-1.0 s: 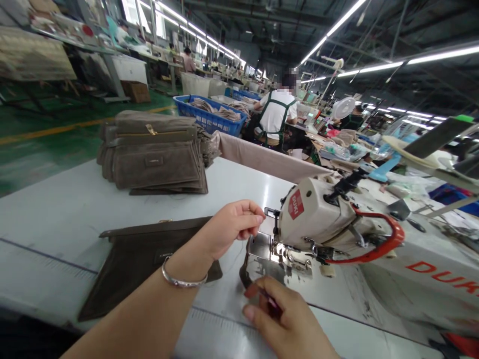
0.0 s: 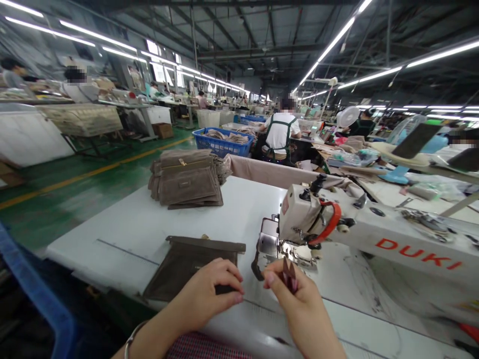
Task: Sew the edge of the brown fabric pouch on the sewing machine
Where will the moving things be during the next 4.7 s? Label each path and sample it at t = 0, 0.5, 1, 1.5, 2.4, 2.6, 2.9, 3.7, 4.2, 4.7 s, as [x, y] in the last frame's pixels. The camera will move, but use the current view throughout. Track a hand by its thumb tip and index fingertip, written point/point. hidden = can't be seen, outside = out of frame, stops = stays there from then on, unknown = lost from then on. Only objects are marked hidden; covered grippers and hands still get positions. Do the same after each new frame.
brown fabric pouch: [193, 267] [193, 267] [195, 268] [168, 246] [253, 229] [253, 225] [254, 225] [255, 221] [254, 220] [249, 289]
pink thread snips: [290, 278] [257, 302] [270, 321] [339, 280] stops
left hand: [243, 297]/[245, 298] [236, 280]/[237, 289] [229, 301]/[237, 286] [191, 254]/[193, 241] [269, 251]/[280, 249] [270, 245]/[280, 247] [273, 256]/[280, 259] [273, 249]/[280, 252] [272, 249]/[278, 252] [271, 258]/[280, 259]
right hand: [267, 271]/[267, 278] [251, 305]/[251, 307] [264, 327]/[267, 322] [333, 285]/[334, 274] [289, 271]/[278, 260] [288, 272]/[278, 258] [290, 271]/[280, 259] [289, 271]/[279, 256] [288, 269]/[278, 255] [292, 274]/[280, 264]

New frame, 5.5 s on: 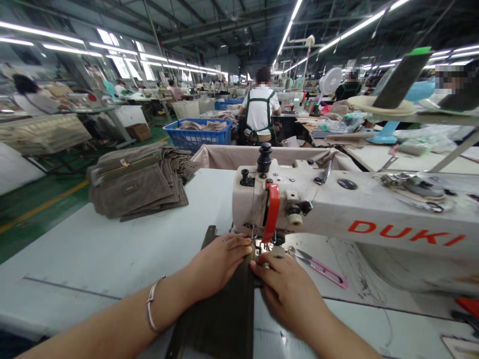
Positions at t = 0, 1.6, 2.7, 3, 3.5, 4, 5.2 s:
brown fabric pouch: [219, 309] [230, 255] [228, 213] [227, 212] [208, 279] [213, 254] [216, 239]
left hand: [243, 260]/[255, 251] [237, 306]/[251, 303] [250, 240]/[251, 245] [245, 248]/[250, 247] [248, 325]/[257, 290] [246, 286]/[256, 267] [251, 264]/[254, 265]
right hand: [266, 279]/[249, 268] [262, 309]/[250, 301] [265, 269]/[251, 255] [264, 269]/[253, 260] [270, 278]/[252, 268] [271, 274]/[252, 260] [263, 267]/[253, 264]

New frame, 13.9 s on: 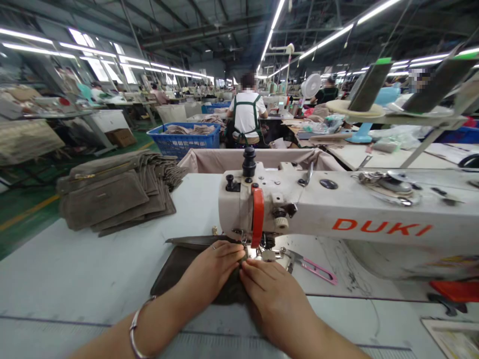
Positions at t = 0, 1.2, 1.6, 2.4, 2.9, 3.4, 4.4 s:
brown fabric pouch: [198, 269] [203, 264] [202, 265] [203, 255] [206, 255] [206, 252] [209, 229]
left hand: [237, 262]/[249, 256] [227, 299]/[245, 272] [226, 272]/[242, 259] [238, 281]/[249, 274] [242, 289]/[249, 288] [240, 289]/[249, 291] [242, 253]/[247, 255]
right hand: [249, 287]/[238, 274] [294, 292]/[264, 280] [254, 292]/[242, 285] [249, 301]/[242, 302] [255, 307]/[248, 308] [261, 302]/[246, 297] [258, 278]/[248, 260]

